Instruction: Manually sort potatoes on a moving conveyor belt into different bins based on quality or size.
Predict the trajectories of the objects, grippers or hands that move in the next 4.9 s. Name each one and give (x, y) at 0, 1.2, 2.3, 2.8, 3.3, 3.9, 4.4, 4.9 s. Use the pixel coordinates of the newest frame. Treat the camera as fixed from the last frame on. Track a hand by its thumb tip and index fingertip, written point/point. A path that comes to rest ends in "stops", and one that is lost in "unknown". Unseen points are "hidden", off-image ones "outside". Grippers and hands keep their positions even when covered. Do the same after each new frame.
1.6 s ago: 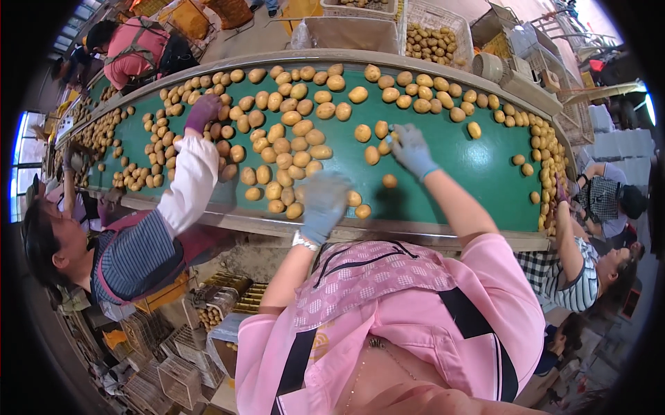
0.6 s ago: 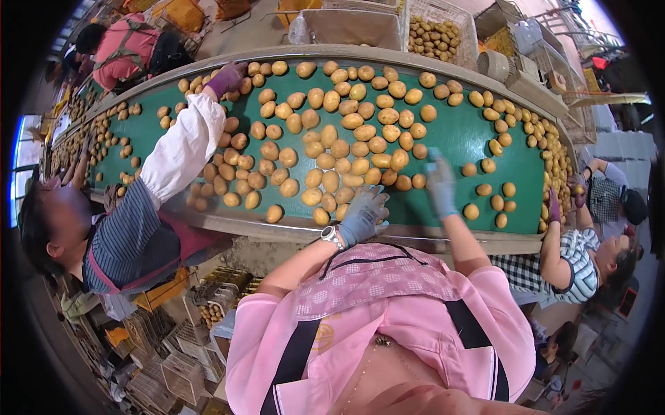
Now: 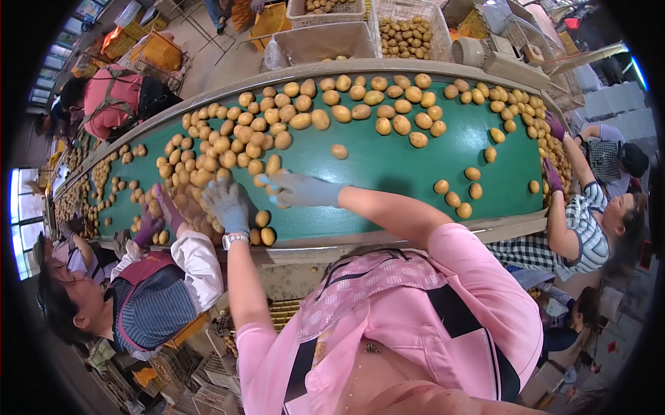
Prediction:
left hand: (242, 200)/(236, 189) (295, 224)/(295, 210) (289, 225)/(293, 221) (180, 206)/(181, 201) (193, 235)/(189, 227) (189, 238)/(187, 228) (154, 233)/(151, 224) (157, 237)/(166, 226)
right hand: (279, 193)/(273, 167) (297, 159)/(286, 159) (312, 149)/(321, 132) (187, 204)/(185, 183) (277, 93)/(284, 79) (221, 196)/(215, 179) (227, 122)/(236, 105) (187, 241)/(181, 222)

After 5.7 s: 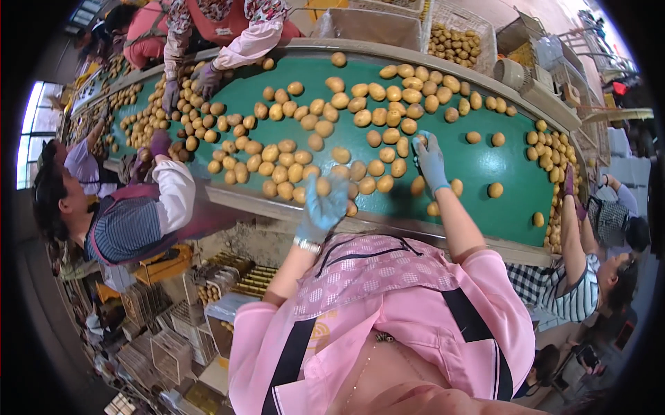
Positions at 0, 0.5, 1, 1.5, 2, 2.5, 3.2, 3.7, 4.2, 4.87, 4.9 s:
small yellow potato: (323, 187) (266, 231) hidden hidden hidden hidden hidden hidden hidden hidden hidden
large oval potato: hidden hidden hidden hidden hidden hidden (236, 142) (209, 153) (180, 162) (249, 70) (263, 48)
left hand: (336, 189)/(341, 176) (257, 220)/(276, 219) (269, 190)/(281, 189) (212, 207)/(209, 199) (339, 197)/(351, 186) (228, 151)/(228, 147) (262, 170)/(264, 159) (205, 159)/(206, 142) (171, 170)/(175, 142) (192, 170)/(189, 148) (196, 173)/(196, 154)
right hand: (415, 146)/(422, 134) (410, 208)/(426, 170) (261, 177)/(262, 148) (449, 118)/(461, 111) (349, 121)/(362, 111) (301, 138)/(310, 121) (348, 62)/(357, 57) (282, 156)/(283, 127) (261, 181)/(263, 146) (237, 98)/(238, 92) (257, 74)/(256, 71)

